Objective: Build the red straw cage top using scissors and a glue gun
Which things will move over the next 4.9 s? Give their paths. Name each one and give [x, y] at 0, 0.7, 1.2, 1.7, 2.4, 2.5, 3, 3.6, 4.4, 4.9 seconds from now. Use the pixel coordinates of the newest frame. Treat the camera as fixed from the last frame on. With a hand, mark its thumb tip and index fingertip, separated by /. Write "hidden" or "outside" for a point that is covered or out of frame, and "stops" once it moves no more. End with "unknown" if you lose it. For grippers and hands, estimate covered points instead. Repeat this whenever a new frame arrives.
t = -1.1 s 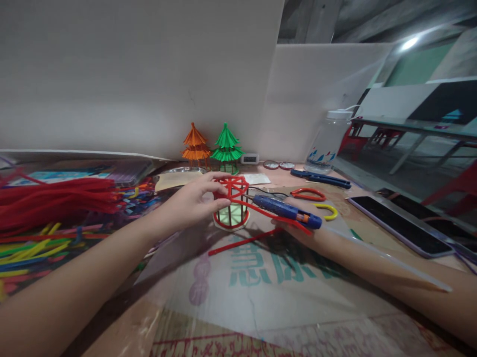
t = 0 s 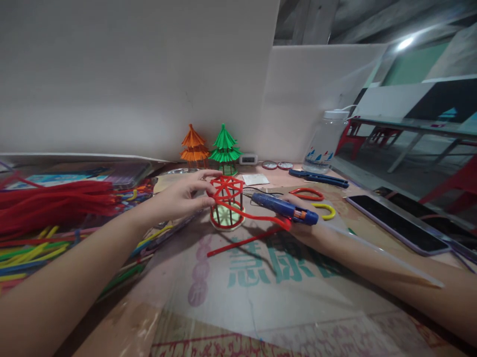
blue hot glue gun: [284, 209] [284, 209] [285, 209] [285, 209] [275, 165] [268, 165] stops
bent red straw strip: [253, 216] [254, 217] [255, 217] [255, 217] [255, 214] [253, 212] [257, 212] [247, 204] [245, 197] [245, 197]
left hand: [217, 201]/[216, 202] [219, 201]/[216, 203] [219, 201]/[216, 204] [219, 202]/[217, 204] [217, 199]/[215, 203] [218, 200]/[216, 202] [222, 208]/[219, 202] [226, 202]/[222, 205] stops

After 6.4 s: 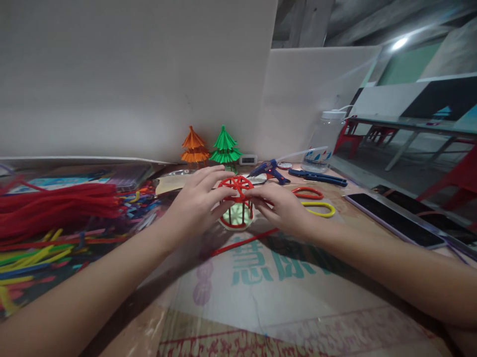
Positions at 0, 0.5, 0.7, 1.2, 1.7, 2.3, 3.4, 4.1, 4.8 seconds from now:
blue hot glue gun: [267, 168] [267, 168] [267, 168] [267, 168] [267, 168] [267, 168] [295, 172] [277, 192] [282, 191]
bent red straw strip: [240, 198] [240, 199] [239, 200] [240, 200] [239, 198] [248, 202] [246, 202] [254, 210] [250, 198]
left hand: [231, 200]/[235, 196] [233, 200]/[237, 198] [236, 204]/[234, 196] [238, 203]/[238, 205] [233, 201]/[232, 201] [230, 199]/[227, 203] [228, 198]/[226, 202] [233, 205]/[232, 208] [229, 195]/[228, 197]
right hand: [253, 198]/[241, 198] [245, 202]/[236, 201] [246, 202]/[237, 201] [245, 203]/[238, 193] [250, 197]/[243, 195] [283, 168]/[291, 177] [282, 178]/[279, 183] [256, 200]/[262, 196] [265, 199]/[268, 195]

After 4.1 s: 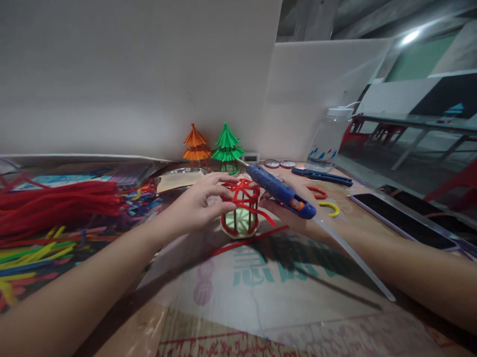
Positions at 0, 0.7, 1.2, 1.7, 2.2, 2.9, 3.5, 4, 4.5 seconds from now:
red straw cage frame: [240, 207] [234, 198] [227, 197] [226, 199] [226, 200] [225, 200] [225, 200] [224, 200] [230, 200]
blue hot glue gun: [280, 191] [286, 191] [279, 210] [274, 209] [275, 210] [274, 210] [275, 210] [274, 211] hidden
bent red straw strip: [256, 210] [252, 198] [246, 196] [246, 196] [246, 196] [247, 197] [246, 198] [245, 197] [243, 202]
left hand: [235, 205]/[234, 208] [231, 194]/[230, 196] [229, 192]/[227, 194] [232, 194]/[229, 195] [233, 195]/[229, 196] [233, 194]/[229, 196] [232, 194]/[230, 196] [231, 193]/[228, 195] [225, 196]/[224, 199]
right hand: [258, 199]/[264, 195] [268, 199]/[271, 194] [267, 219]/[273, 212] [264, 219]/[269, 209] [264, 218]/[270, 209] stops

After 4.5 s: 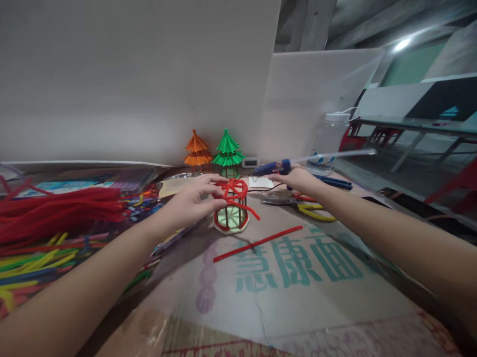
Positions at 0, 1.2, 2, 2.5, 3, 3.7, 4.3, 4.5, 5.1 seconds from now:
left hand: [227, 201]/[226, 204] [233, 206]/[232, 210] [236, 207]/[234, 211] [230, 202]/[228, 206] [232, 205]/[228, 209] [235, 205]/[232, 208] [237, 207]/[236, 209] [237, 206]/[234, 209] [234, 203]/[231, 193]

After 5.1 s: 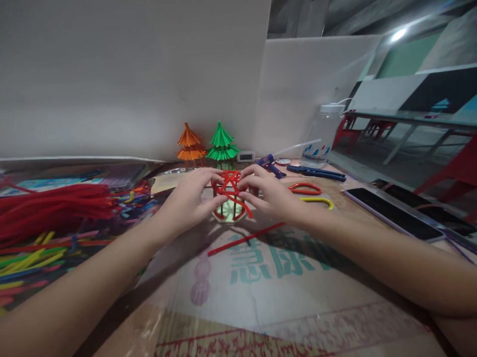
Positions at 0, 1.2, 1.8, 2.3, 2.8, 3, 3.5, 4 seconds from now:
blue hot glue gun: [266, 163] [266, 163] [266, 163] [263, 164] [288, 163] [305, 162] [301, 215] hidden
bent red straw strip: [241, 202] [237, 206] [239, 213] [239, 212] [239, 208] [236, 210] [243, 209] [247, 207]
left hand: [227, 197]/[224, 186] [229, 201]/[232, 204] [227, 205]/[225, 177] [224, 201]/[224, 199] [226, 204]/[226, 188] [229, 210]/[217, 171] [232, 216]/[228, 188] [231, 217]/[226, 189]
right hand: [239, 193]/[237, 193] [236, 199]/[234, 199] [258, 169]/[264, 175] [268, 175]/[272, 166] unknown

